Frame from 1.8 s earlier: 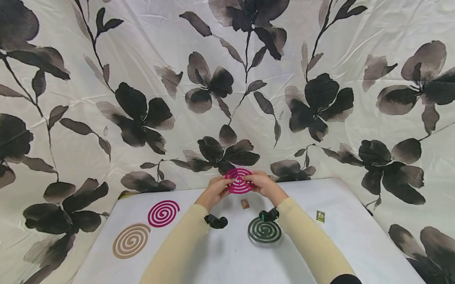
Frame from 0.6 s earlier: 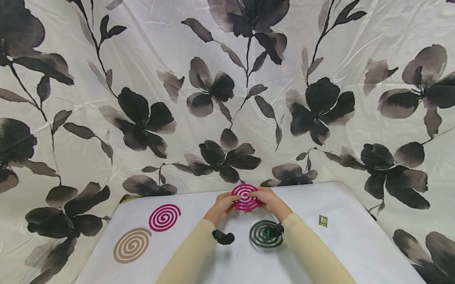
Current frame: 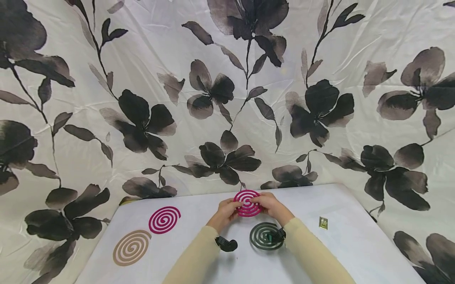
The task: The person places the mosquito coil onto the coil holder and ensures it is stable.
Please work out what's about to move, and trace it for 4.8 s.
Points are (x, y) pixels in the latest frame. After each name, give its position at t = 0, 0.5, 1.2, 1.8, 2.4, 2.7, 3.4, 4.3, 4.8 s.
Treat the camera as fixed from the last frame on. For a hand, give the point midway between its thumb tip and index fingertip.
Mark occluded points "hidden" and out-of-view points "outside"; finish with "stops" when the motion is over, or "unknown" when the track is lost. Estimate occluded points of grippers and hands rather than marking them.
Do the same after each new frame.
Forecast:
pink mosquito coil: (248, 203) (247, 207) (247, 208) stops

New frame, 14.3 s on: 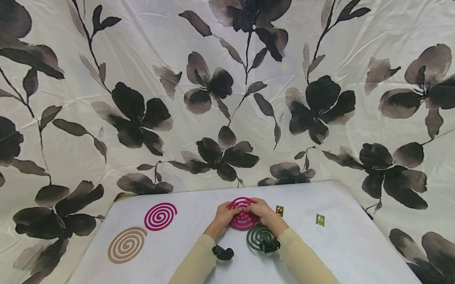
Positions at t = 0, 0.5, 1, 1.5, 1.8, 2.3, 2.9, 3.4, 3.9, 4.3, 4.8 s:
left hand: (233, 205) (233, 205) (231, 204) (226, 205) (221, 208) (209, 217) (194, 234) (183, 251) (188, 252) (191, 248) (181, 250)
right hand: (238, 206) (238, 205) (240, 205) (248, 204) (254, 204) (261, 208) (265, 222) (251, 234) (229, 242) (218, 243) (207, 249)

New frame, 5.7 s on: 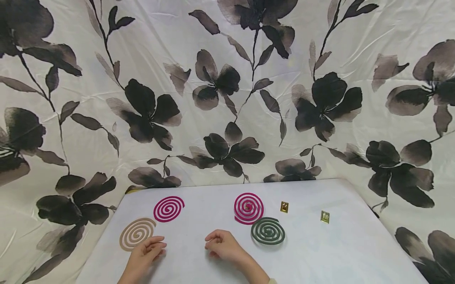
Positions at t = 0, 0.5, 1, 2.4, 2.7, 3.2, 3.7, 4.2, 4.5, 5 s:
beige mosquito coil: (137, 234) (137, 234) (138, 235) (143, 235) (145, 237) (149, 241) (154, 244) stops
left hand: (158, 240) (139, 231) (130, 230) (143, 247) (143, 251) (147, 255) (153, 257) (142, 250) (137, 242) (137, 240)
right hand: (200, 241) (196, 242) (195, 246) (191, 246) (187, 246) (182, 247) (176, 250) (172, 249) (168, 247) (165, 246)

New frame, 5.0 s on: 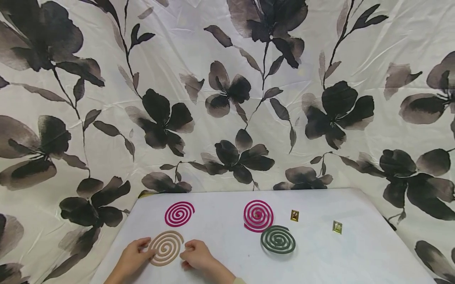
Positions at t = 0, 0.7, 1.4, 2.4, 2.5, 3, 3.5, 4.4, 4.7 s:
beige mosquito coil: (166, 248) (166, 249) (170, 244) (191, 239) (193, 238) (203, 236) (213, 234) (227, 230) (230, 228)
left hand: (149, 243) (150, 242) (154, 236) (173, 233) (175, 233) (186, 232) (196, 230) (210, 224) (214, 222)
right hand: (176, 249) (175, 249) (179, 242) (194, 234) (196, 233) (206, 232) (215, 229) (229, 226) (233, 222)

